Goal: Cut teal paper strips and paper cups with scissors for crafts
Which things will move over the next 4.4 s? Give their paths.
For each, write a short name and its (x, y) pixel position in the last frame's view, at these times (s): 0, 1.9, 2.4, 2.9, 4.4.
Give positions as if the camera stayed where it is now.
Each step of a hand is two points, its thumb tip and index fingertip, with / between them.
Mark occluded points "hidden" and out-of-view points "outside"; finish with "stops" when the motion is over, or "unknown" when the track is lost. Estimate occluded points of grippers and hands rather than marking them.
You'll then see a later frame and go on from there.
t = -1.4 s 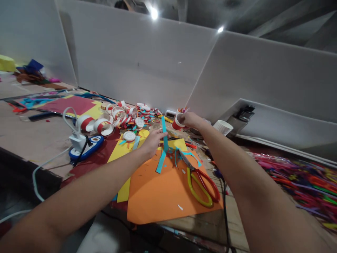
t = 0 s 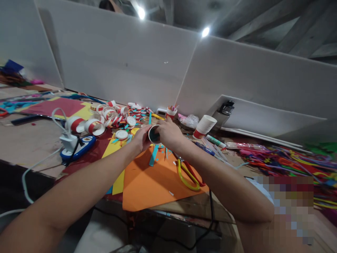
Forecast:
short red and white paper cup: (154, 134) (154, 131) (154, 131) (155, 132) (168, 139)
long teal paper strip: (150, 119) (143, 114) (144, 115) (146, 116) (157, 120)
small dark teal paper piece: hidden hidden (157, 135) (160, 134) (166, 129)
left hand: (155, 125)/(153, 127) (147, 116)/(150, 121) (148, 118)/(148, 122) (151, 121)/(150, 125) (159, 125)/(159, 126)
right hand: (159, 134)/(157, 135) (160, 137)/(158, 137) (163, 132)/(160, 136) (163, 135)/(161, 135) (169, 126)/(168, 126)

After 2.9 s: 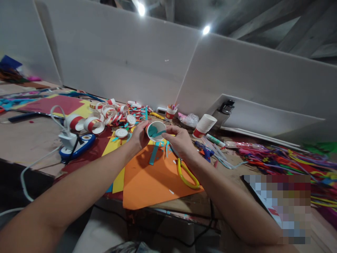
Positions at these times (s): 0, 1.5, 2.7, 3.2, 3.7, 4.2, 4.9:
short red and white paper cup: (156, 131) (171, 138) stops
long teal paper strip: (146, 115) (157, 119) (175, 123) stops
small dark teal paper piece: (161, 133) (167, 128) (169, 137) (168, 142) (168, 141) (170, 140) (170, 139)
left hand: (151, 120)/(151, 123) (160, 124)/(159, 124) (172, 143)/(176, 134) (169, 142)/(176, 135) (165, 139)/(175, 134) (171, 142)/(177, 135) (176, 144)/(176, 130)
right hand: (164, 134)/(161, 134) (170, 125)/(169, 125) (171, 136)/(168, 134) (170, 136)/(170, 134) (171, 137)/(170, 133) (171, 137)/(171, 133) (172, 137)/(173, 131)

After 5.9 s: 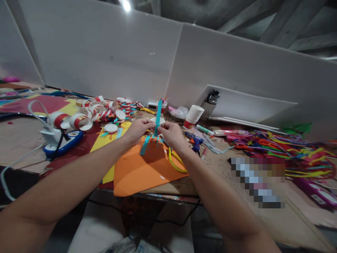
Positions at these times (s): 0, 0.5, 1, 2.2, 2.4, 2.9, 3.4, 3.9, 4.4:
long teal paper strip: (158, 117) (160, 122) (161, 124) (156, 120) (157, 118) (158, 117) (161, 116) stops
right hand: (159, 128)/(159, 132) (163, 121)/(163, 123) (163, 121)/(165, 123) (160, 126)/(161, 127) (157, 127)/(160, 129) (156, 127)/(159, 128) stops

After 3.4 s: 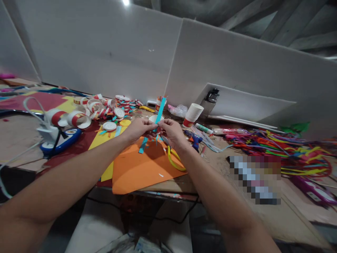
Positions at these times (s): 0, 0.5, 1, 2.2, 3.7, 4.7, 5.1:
scissors with yellow and red handles: (174, 157) (174, 157) (174, 157) (174, 157) (174, 157) (184, 148) (181, 140)
left hand: (162, 126)/(157, 130) (161, 126)/(156, 129) (160, 126)/(157, 128) (160, 126)/(157, 127) (157, 124)/(153, 126) (153, 123)/(149, 124) (151, 121)/(147, 123)
right hand: (157, 123)/(160, 125) (155, 123)/(160, 126) (155, 123)/(161, 127) (155, 122)/(161, 127) (159, 128)/(161, 132) (184, 155)/(178, 151) (173, 146)/(170, 140)

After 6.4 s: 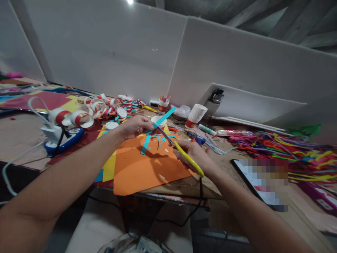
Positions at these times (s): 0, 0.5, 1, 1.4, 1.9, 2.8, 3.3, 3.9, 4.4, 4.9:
scissors with yellow and red handles: (180, 149) (180, 149) (180, 150) (181, 152) (181, 156) (171, 166) stops
long teal paper strip: (165, 117) (165, 117) (165, 118) (165, 122) (160, 141) (160, 141) (162, 140) (161, 142) (164, 137) (166, 130)
left hand: (155, 129)/(150, 129) (155, 129)/(151, 129) (155, 129)/(151, 130) (156, 131)/(152, 132) (156, 138)/(153, 138) (163, 135)/(156, 135) (157, 143)/(152, 142) (154, 139)/(148, 140) (160, 138)/(162, 137) (163, 136)/(160, 137)
right hand: (172, 151)/(169, 151) (172, 152)/(169, 150) (173, 153)/(169, 149) (174, 156)/(168, 153) (176, 159)/(169, 157) (162, 134)/(164, 134) (168, 132)/(167, 133) (164, 143)/(158, 141) (168, 134)/(166, 134) (172, 127)/(171, 123)

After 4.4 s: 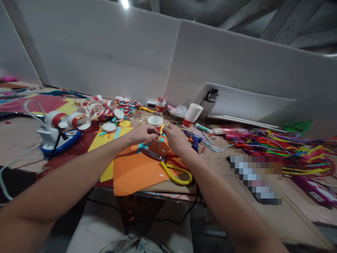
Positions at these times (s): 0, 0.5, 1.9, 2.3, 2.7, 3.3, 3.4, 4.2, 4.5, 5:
long teal paper strip: (161, 136) (163, 130) (165, 123) (165, 124) (165, 124) (166, 124) (166, 125) (167, 122) (168, 123) (168, 126)
left hand: (157, 138)/(159, 137) (160, 135)/(157, 137) (162, 131)/(161, 133) (161, 132)/(161, 134) (163, 133)/(161, 134) (161, 130)/(161, 134) (161, 129)/(161, 134) (165, 134)/(161, 136) stops
right hand: (165, 133)/(163, 134) (169, 126)/(168, 123) (164, 127)/(167, 128) (164, 128)/(166, 130) (163, 128)/(166, 130) (163, 128)/(165, 134) (163, 128)/(165, 134) (163, 128)/(166, 134) (162, 128)/(167, 135) (162, 130)/(166, 135)

